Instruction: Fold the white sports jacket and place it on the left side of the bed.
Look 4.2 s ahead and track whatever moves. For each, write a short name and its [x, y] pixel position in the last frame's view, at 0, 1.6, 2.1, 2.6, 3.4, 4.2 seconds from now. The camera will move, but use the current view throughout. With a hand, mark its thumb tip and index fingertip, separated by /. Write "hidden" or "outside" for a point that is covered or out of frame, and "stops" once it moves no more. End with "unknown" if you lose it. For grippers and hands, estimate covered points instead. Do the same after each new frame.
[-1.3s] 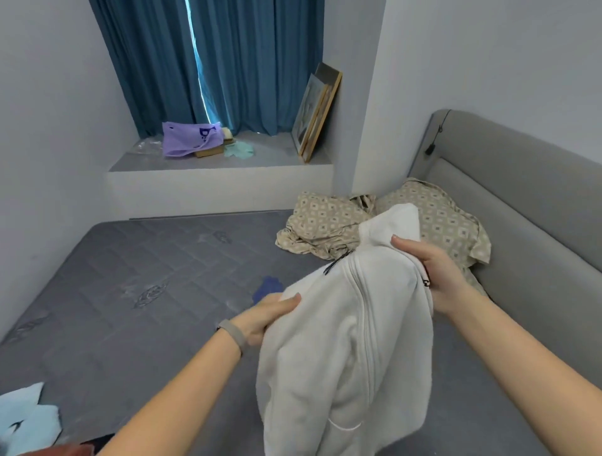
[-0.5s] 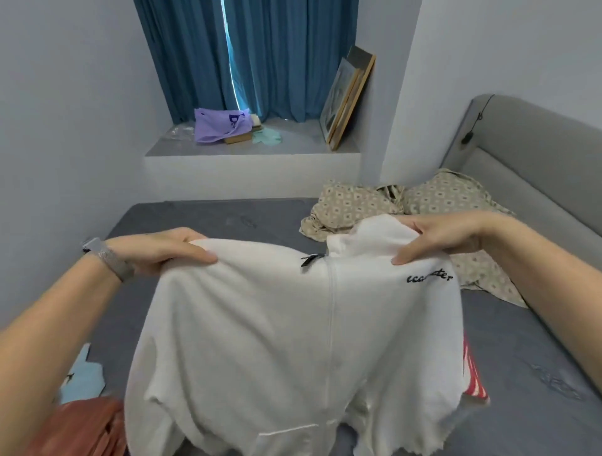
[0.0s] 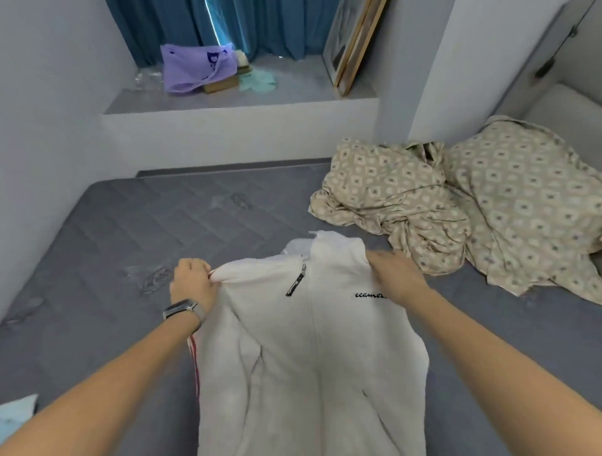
white sports jacket with red stripes: [312, 362] [311, 360] [323, 359] [307, 361] [321, 366] [327, 356]
left hand: [215, 280]/[212, 274] [318, 392]/[304, 375] [434, 434]/[388, 410] unknown
right hand: [381, 277]/[360, 244] [365, 364]/[372, 351] [399, 384]/[402, 394] [362, 365]/[357, 362] [397, 302]/[390, 297] [374, 332]/[370, 355]

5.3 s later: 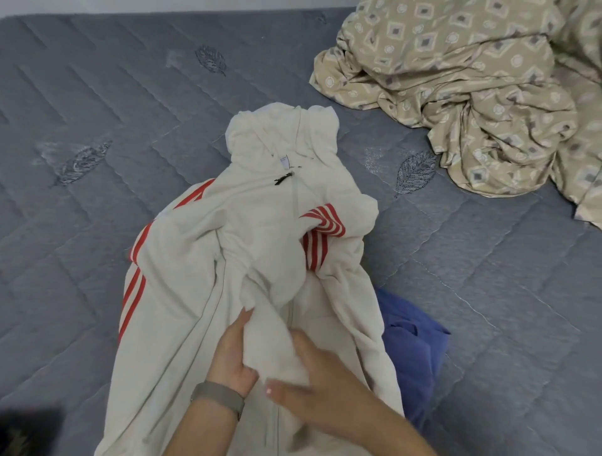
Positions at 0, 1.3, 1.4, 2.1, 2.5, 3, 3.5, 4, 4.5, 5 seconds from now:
white sports jacket with red stripes: [268, 301] [267, 305] [265, 302] [274, 300] [273, 297] [272, 299] [271, 300] [274, 295] stops
left hand: [260, 307]/[273, 311] [266, 401]/[262, 417] [287, 396]/[278, 402] [317, 365]/[322, 349] [277, 352]/[281, 367] [290, 411]/[304, 377] [294, 382]/[282, 352] [321, 403]/[308, 315] stops
right hand: [264, 380]/[265, 334] [305, 201]/[303, 175] [313, 211]/[313, 184] [348, 265]/[369, 281] [373, 251]/[379, 249] [330, 336]/[335, 342] [374, 320]/[385, 303] [371, 227]/[332, 191] [366, 168]/[362, 150] [357, 277]/[370, 244]

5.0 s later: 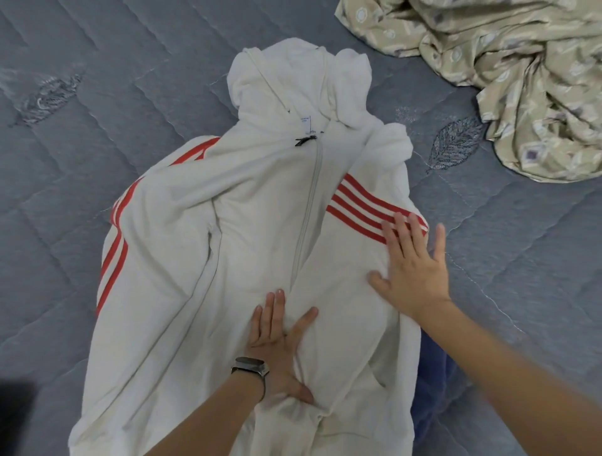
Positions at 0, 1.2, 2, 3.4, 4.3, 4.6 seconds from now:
white sports jacket with red stripes: [277, 273] [265, 293] [287, 282] [299, 288] [292, 290] [294, 290]
left hand: [317, 398]/[313, 305] [110, 321]/[92, 324] [166, 221]/[177, 237] [257, 215]/[249, 198] [195, 232]/[188, 227] [262, 350]/[254, 270]
right hand: [373, 264]/[391, 227] [297, 317]/[298, 309] [212, 394]/[267, 357] [274, 374]/[290, 369] [278, 426]/[278, 393] [265, 421]/[257, 391]

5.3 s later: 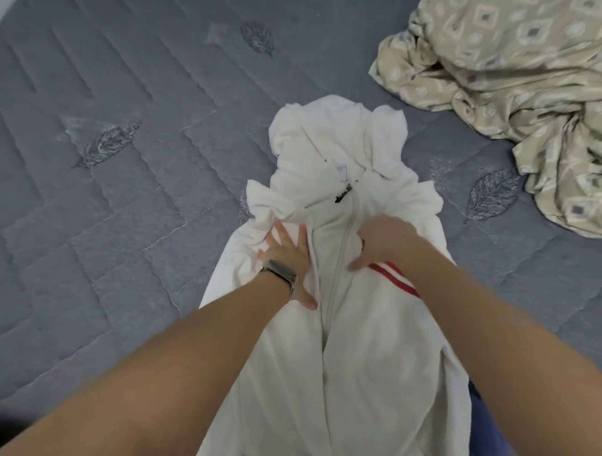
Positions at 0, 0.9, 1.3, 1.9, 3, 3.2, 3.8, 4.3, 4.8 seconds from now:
white sports jacket with red stripes: [329, 329] [329, 313] [338, 327] [342, 326] [343, 360] [339, 363] [334, 362] [320, 358] [320, 350]
left hand: [318, 306]/[300, 223] [317, 302]/[301, 217] [317, 303]/[299, 218] [311, 283]/[290, 235] [295, 324]/[287, 307] [387, 363]/[389, 318] [465, 432]/[426, 392] [366, 364]/[345, 361] [301, 230]/[264, 212]
right hand: [344, 263]/[365, 238] [380, 64]/[394, 63] [410, 314]/[420, 303] [315, 234]/[307, 208] [430, 339]/[438, 326] [443, 333]/[460, 325] [407, 303]/[417, 304] [432, 312]/[434, 318] [390, 225]/[426, 221]

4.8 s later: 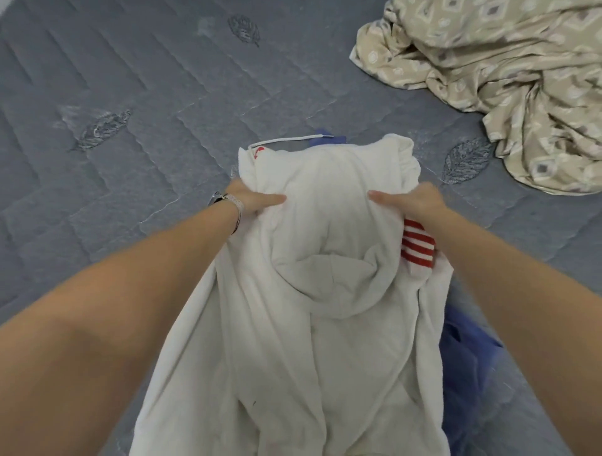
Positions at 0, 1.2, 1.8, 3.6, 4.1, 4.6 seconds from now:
white sports jacket with red stripes: [310, 310] [326, 405] [320, 405] [269, 309] [257, 267] [304, 41]
left hand: [290, 196]/[255, 187] [198, 395]/[191, 410] [306, 373]/[289, 333] [216, 303]/[234, 285] [169, 189]/[200, 179] [155, 172]/[194, 114]
right hand: [371, 188]/[405, 188] [426, 441]/[417, 447] [332, 392]/[341, 334] [289, 319]/[341, 330] unknown

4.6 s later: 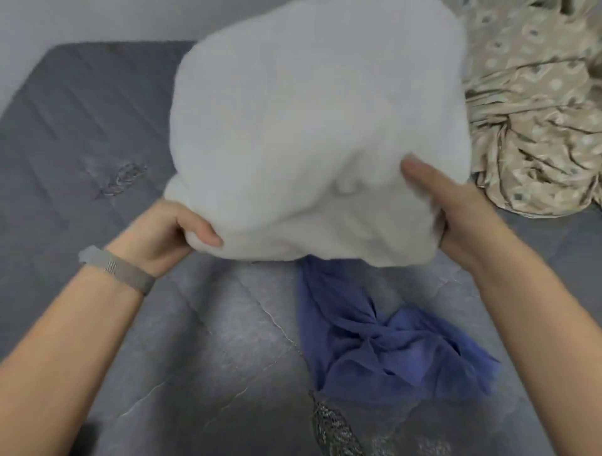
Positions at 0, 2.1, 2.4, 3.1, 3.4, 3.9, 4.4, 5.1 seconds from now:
white sports jacket with red stripes: [320, 141] [330, 332] [333, 354] [326, 338] [322, 308] [315, 292] [314, 296] [319, 295]
left hand: [210, 239]/[236, 193] [366, 365]/[357, 327] [328, 403]/[329, 406] [297, 369]/[338, 351] [284, 251]/[310, 231] [312, 286]/[295, 253] [281, 282]/[261, 302] [284, 275]/[270, 299]

